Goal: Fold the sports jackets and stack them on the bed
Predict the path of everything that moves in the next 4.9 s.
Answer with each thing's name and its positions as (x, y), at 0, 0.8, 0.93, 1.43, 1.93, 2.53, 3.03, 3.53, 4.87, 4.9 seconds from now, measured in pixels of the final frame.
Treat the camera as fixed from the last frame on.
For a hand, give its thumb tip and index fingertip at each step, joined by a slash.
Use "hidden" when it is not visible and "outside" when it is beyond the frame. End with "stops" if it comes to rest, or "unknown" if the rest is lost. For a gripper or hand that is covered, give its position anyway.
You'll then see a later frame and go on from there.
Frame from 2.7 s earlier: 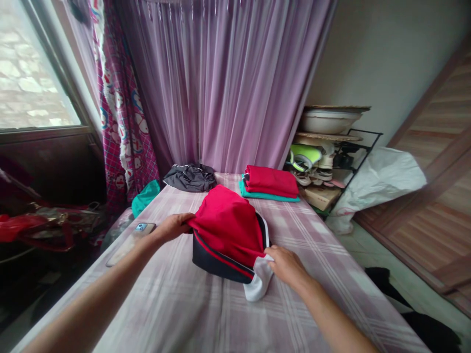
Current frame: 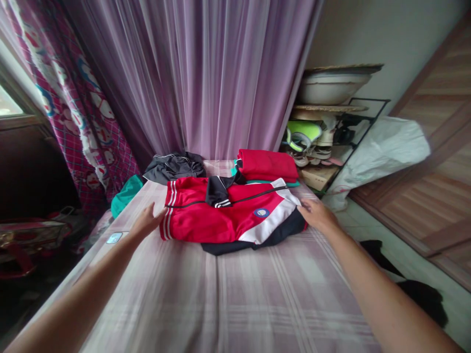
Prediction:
red, white and black sports jacket: (230, 214) (229, 212) (226, 220) (226, 225) (224, 231) (227, 235) (221, 230) (221, 227) (230, 243) (231, 243)
left hand: (166, 208)/(157, 202) (150, 208)/(147, 213) (152, 221)/(146, 225) (148, 243)/(141, 235) (141, 240)/(141, 234) (158, 247)/(158, 244) (232, 248)/(231, 249) (221, 228)/(218, 234) (232, 291)/(222, 295) (230, 286)/(220, 293)
right hand: (296, 206)/(298, 201) (307, 201)/(308, 201) (301, 210)/(303, 209) (282, 278)/(278, 263) (282, 252)/(293, 265) (273, 242)/(279, 251) (263, 217)/(262, 213) (258, 254)/(250, 241) (304, 289)/(327, 308) (306, 287)/(329, 308)

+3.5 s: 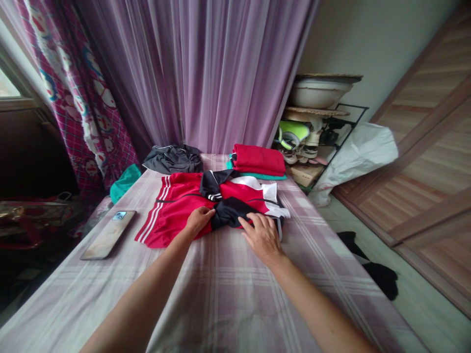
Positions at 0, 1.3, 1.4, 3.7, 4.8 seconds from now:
red, white and black sports jacket: (215, 209) (222, 220) (223, 220) (224, 209) (221, 219)
left hand: (215, 210)/(212, 216) (222, 254)/(214, 260) (221, 250)/(212, 258) (162, 204)/(159, 207) (150, 218)/(145, 221)
right hand: (245, 229)/(239, 219) (280, 255)/(296, 268) (281, 254)/(297, 268) (285, 196)/(286, 198) (285, 231)/(289, 233)

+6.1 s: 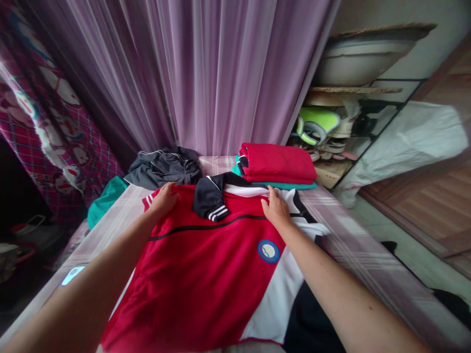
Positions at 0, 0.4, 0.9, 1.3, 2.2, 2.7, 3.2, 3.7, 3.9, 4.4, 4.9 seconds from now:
red, white and black sports jacket: (224, 253) (221, 251) (228, 249) (230, 249) (224, 251) (228, 253) (226, 263) (222, 263) (220, 268) (220, 262) (223, 254)
left hand: (176, 192)/(175, 182) (189, 233)/(191, 217) (210, 198)/(208, 198) (191, 188)/(184, 171) (135, 276)/(125, 278) (132, 280)/(125, 282) (116, 292)/(109, 281) (111, 286)/(117, 267) (121, 288)/(130, 265) (184, 296)/(185, 274) (185, 295)/(188, 273)
right hand: (264, 198)/(267, 186) (251, 230)/(249, 215) (256, 237)/(252, 227) (256, 237)/(252, 227) (327, 260)/(332, 255) (333, 257)/(331, 251) (333, 260)/(338, 250) (289, 249)/(289, 239) (275, 230)/(273, 224) (211, 191)/(207, 190) (208, 184)/(208, 184)

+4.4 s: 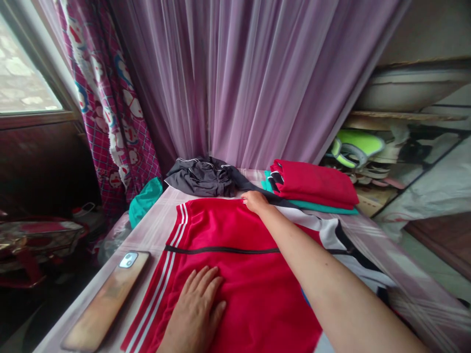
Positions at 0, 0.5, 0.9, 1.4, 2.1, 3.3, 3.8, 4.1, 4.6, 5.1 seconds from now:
red, white and black sports jacket: (254, 275) (257, 267) (260, 263) (257, 262) (254, 262) (252, 267) (259, 278) (254, 277) (258, 275) (262, 277)
right hand: (244, 202)/(239, 200) (240, 194)/(239, 194) (223, 196)/(223, 196) (202, 192)/(200, 191) (197, 206)/(194, 193) (332, 241)/(337, 240) (305, 235)/(305, 220) (247, 258)/(246, 239) (275, 264)/(272, 244) (310, 278)/(308, 253)

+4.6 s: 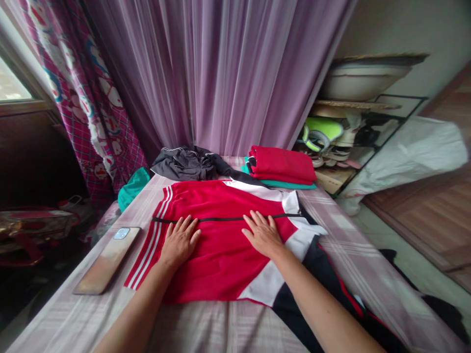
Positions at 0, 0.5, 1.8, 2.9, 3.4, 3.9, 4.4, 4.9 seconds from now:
left hand: (199, 232)/(198, 220) (194, 240)/(197, 231) (178, 264)/(181, 247) (177, 265)/(179, 249) stops
right hand: (245, 230)/(245, 216) (270, 236)/(271, 219) (280, 294)/(283, 307) (318, 223)/(315, 228) (321, 223)/(323, 220) (337, 285)/(352, 290) (336, 272)/(340, 277) (324, 272)/(321, 262)

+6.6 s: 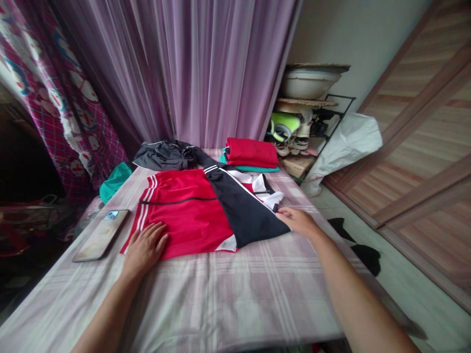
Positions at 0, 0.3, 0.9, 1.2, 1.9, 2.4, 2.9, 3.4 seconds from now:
left hand: (167, 235)/(167, 226) (167, 235)/(167, 225) (161, 230)/(163, 225) (161, 209)/(164, 204) (145, 207)/(146, 206) (149, 208)/(144, 208) (152, 210)/(142, 218) (153, 202)/(147, 202)
right hand: (277, 218)/(277, 216) (284, 224)/(283, 225) (250, 215)/(250, 205) (251, 216)/(252, 206) (267, 197)/(266, 193) (277, 198)/(278, 195) (234, 195)/(233, 188) (230, 203)/(233, 191)

